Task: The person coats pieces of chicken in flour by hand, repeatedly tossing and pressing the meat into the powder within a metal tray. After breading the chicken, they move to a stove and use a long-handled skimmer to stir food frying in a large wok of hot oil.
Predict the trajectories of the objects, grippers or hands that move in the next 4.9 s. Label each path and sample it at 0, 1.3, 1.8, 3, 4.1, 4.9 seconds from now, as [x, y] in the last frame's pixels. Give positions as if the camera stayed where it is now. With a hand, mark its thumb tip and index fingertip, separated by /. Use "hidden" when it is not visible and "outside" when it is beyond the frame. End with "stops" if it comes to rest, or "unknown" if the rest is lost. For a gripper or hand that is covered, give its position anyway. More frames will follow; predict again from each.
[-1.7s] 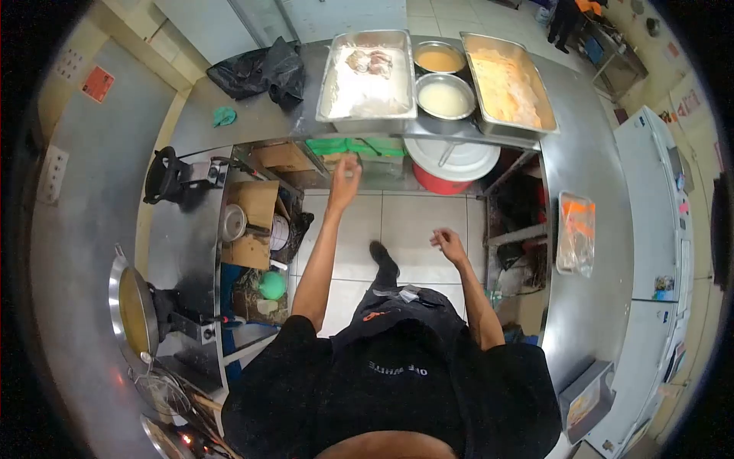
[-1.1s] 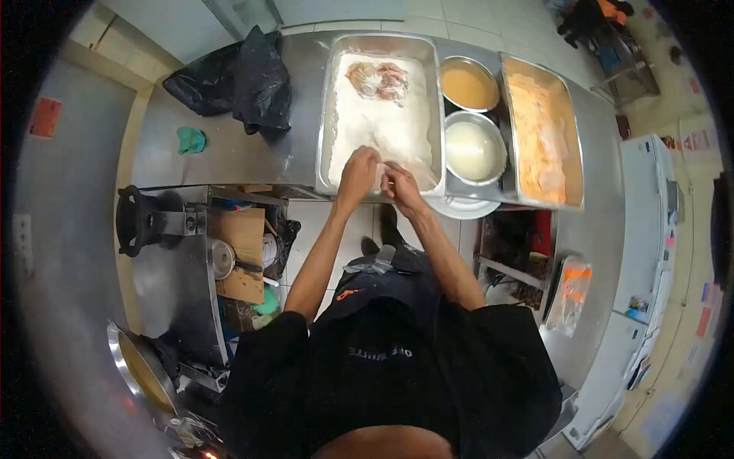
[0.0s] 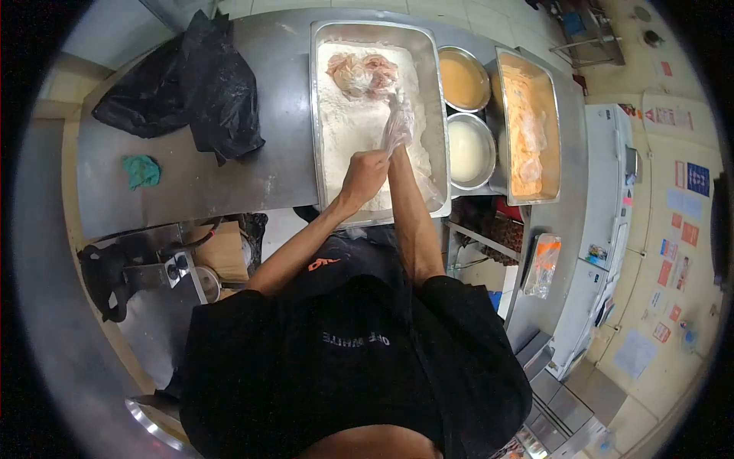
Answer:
raw chicken piece: [349, 73] [349, 73] [349, 73] [349, 73] [349, 73] [357, 102]
raw chicken piece: [380, 76] [380, 76] [380, 76] [380, 76] [380, 76] [379, 95]
left hand: [384, 161]/[383, 161] [417, 198]/[406, 180] [429, 198]/[426, 191] [365, 141]/[385, 128] [351, 129]/[354, 138] [361, 86]/[349, 79]
right hand: [388, 106]/[392, 96] [436, 184]/[437, 174] [440, 183]/[438, 174] [434, 209]/[426, 200] [384, 156]/[384, 156] [394, 78]/[391, 79]

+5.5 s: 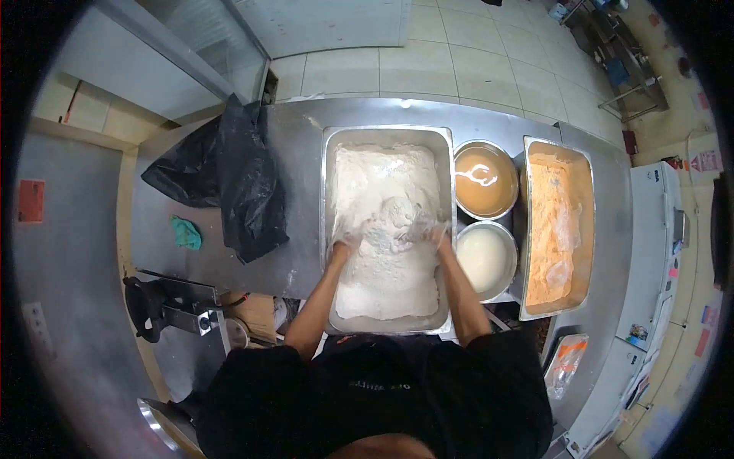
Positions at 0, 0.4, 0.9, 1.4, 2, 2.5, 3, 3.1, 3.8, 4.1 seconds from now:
raw chicken piece: [378, 234] [369, 223] [365, 192] hidden hidden hidden [365, 224] [361, 215] [363, 229] [364, 234]
raw chicken piece: [398, 215] [397, 197] [395, 175] [395, 175] hidden hidden [399, 214] [401, 205] hidden hidden
left hand: [362, 234]/[355, 229] [371, 248]/[365, 245] [371, 253]/[358, 248] [373, 262]/[363, 254] [367, 194]/[360, 186] [367, 222]/[360, 215] [349, 234]/[354, 238] [357, 250]/[354, 247] [371, 293]/[364, 289] [366, 251]/[357, 243]
right hand: [425, 224]/[420, 224] [413, 229]/[408, 228] [396, 253]/[394, 249] [403, 274]/[403, 267] [411, 195]/[414, 190] [404, 202]/[403, 200] [420, 232]/[409, 229] [413, 254]/[407, 244] [398, 293]/[408, 278] [393, 249]/[406, 232]

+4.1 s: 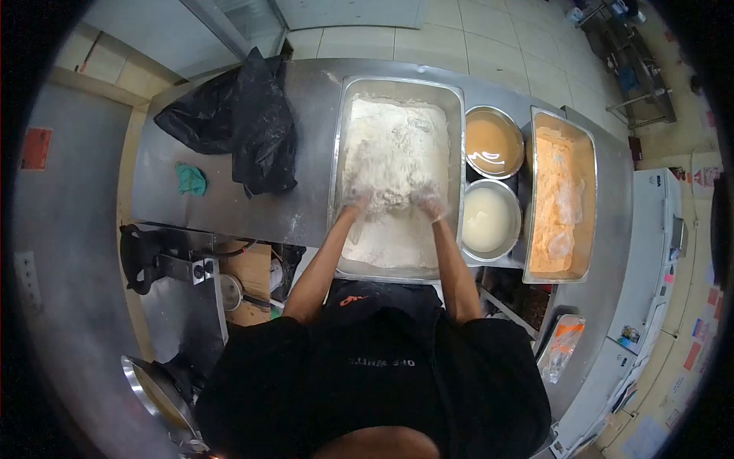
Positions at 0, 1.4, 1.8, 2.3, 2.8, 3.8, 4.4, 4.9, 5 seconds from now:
raw chicken piece: [374, 178] [383, 183] [361, 161] [361, 161] [361, 161] [361, 161] [361, 161] hidden hidden
raw chicken piece: hidden [414, 156] [411, 134] stops
left hand: [375, 193]/[366, 187] [371, 198]/[372, 186] [377, 236]/[372, 217] [380, 235]/[375, 231] [379, 156]/[370, 152] [380, 202]/[375, 201] [381, 233]/[375, 228] [380, 240]/[375, 236] [379, 234]/[375, 233]
right hand: [402, 194]/[415, 180] [415, 167]/[413, 156] [399, 220]/[404, 206] [404, 234]/[413, 221] [405, 150]/[413, 138] [405, 190]/[407, 181] [420, 225]/[401, 212] [406, 238]/[408, 227] [403, 231]/[405, 220]

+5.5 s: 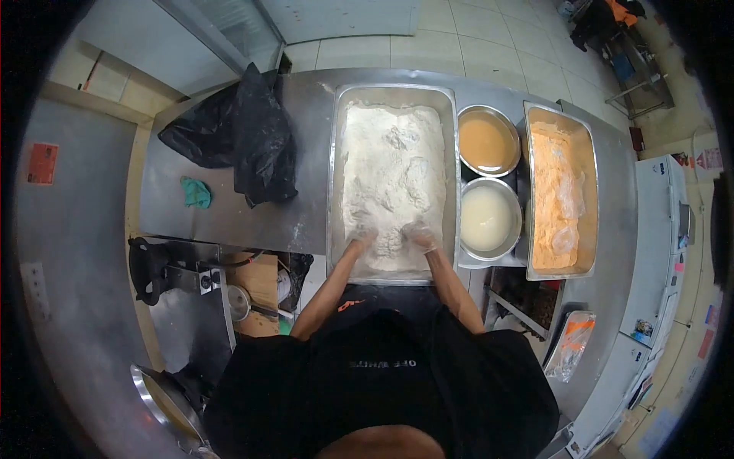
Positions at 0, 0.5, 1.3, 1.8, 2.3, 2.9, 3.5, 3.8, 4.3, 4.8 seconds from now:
left hand: [377, 230]/[373, 226] [376, 194]/[374, 188] [384, 213]/[379, 206] [380, 236]/[372, 221] [373, 229]/[366, 220] [376, 237]/[371, 231] [372, 146]/[369, 143] [382, 166]/[379, 162] [374, 166]/[371, 159] [366, 194]/[367, 199]
right hand: [408, 227]/[412, 219] [414, 175]/[418, 166] [401, 203]/[407, 191] [404, 232]/[414, 216] [411, 219]/[410, 208] [416, 231]/[415, 226] [395, 147]/[407, 127] [388, 135]/[402, 116] [401, 181]/[408, 164] [410, 179]/[414, 153]

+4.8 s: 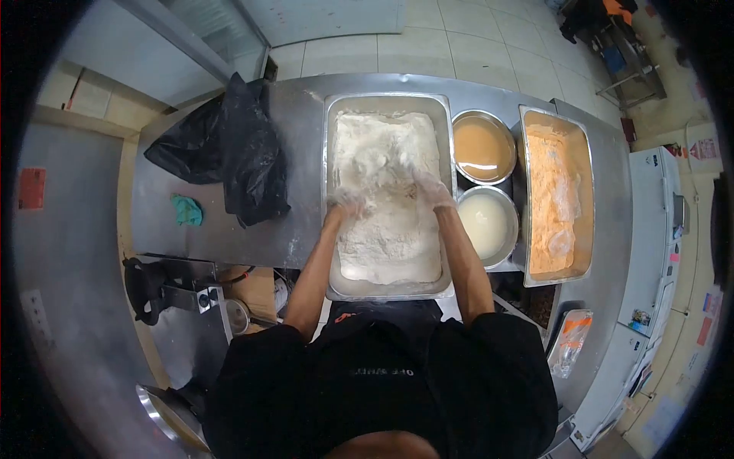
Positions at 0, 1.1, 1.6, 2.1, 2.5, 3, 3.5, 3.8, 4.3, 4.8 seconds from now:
raw chicken piece: [372, 164] [369, 216] hidden hidden hidden hidden [370, 189] [368, 173] [377, 188] hidden
raw chicken piece: [401, 161] [395, 147] [395, 147] hidden hidden hidden [394, 184] [402, 167] hidden hidden
left hand: [361, 208]/[362, 211] [365, 231]/[368, 235] [366, 208]/[361, 190] [355, 158]/[352, 149] [365, 176]/[362, 168] [360, 181]/[358, 178] [359, 199]/[365, 205] [366, 242]/[362, 240] [358, 224]/[354, 222] [362, 226]/[365, 231]
right hand: [406, 195]/[409, 166] [412, 221]/[408, 212] [404, 191]/[403, 183] [393, 128]/[407, 116] [399, 166]/[400, 159] [395, 169]/[398, 158] [401, 193]/[401, 180] [395, 231]/[406, 212] [411, 219]/[412, 207] [414, 222]/[412, 217]

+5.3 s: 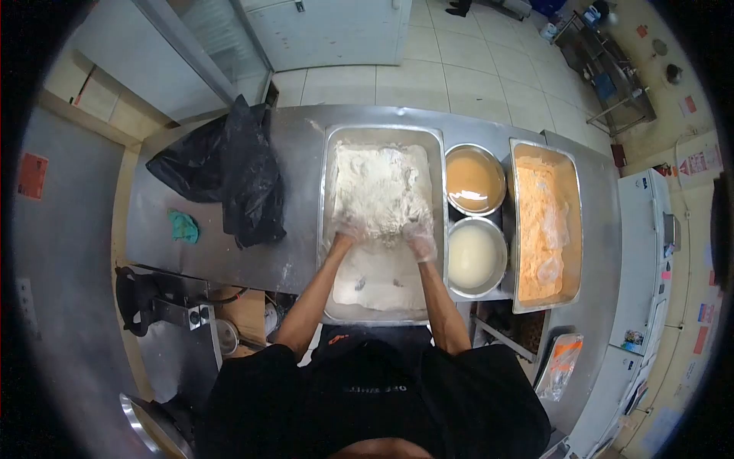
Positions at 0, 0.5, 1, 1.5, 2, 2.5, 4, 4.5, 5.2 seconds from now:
raw chicken piece: hidden hidden hidden [371, 216] [371, 249] [363, 209] hidden hidden [369, 251]
raw chicken piece: hidden hidden hidden [396, 198] [391, 174] [391, 174] [375, 182] [379, 190] [386, 203]
left hand: [363, 224]/[357, 218] [367, 219]/[362, 211] [366, 216]/[358, 215] [358, 221]/[354, 224] [360, 251]/[365, 254] [371, 276]/[371, 280] [363, 182]/[356, 179] [364, 232]/[364, 230] [354, 240]/[370, 246]
right hand: [404, 228]/[410, 220] [395, 180]/[398, 176] [399, 212]/[410, 194] [409, 211]/[398, 205] [394, 245]/[391, 236] [397, 282]/[397, 276] [369, 193]/[377, 174] [388, 231]/[393, 227] [393, 241]/[385, 236]

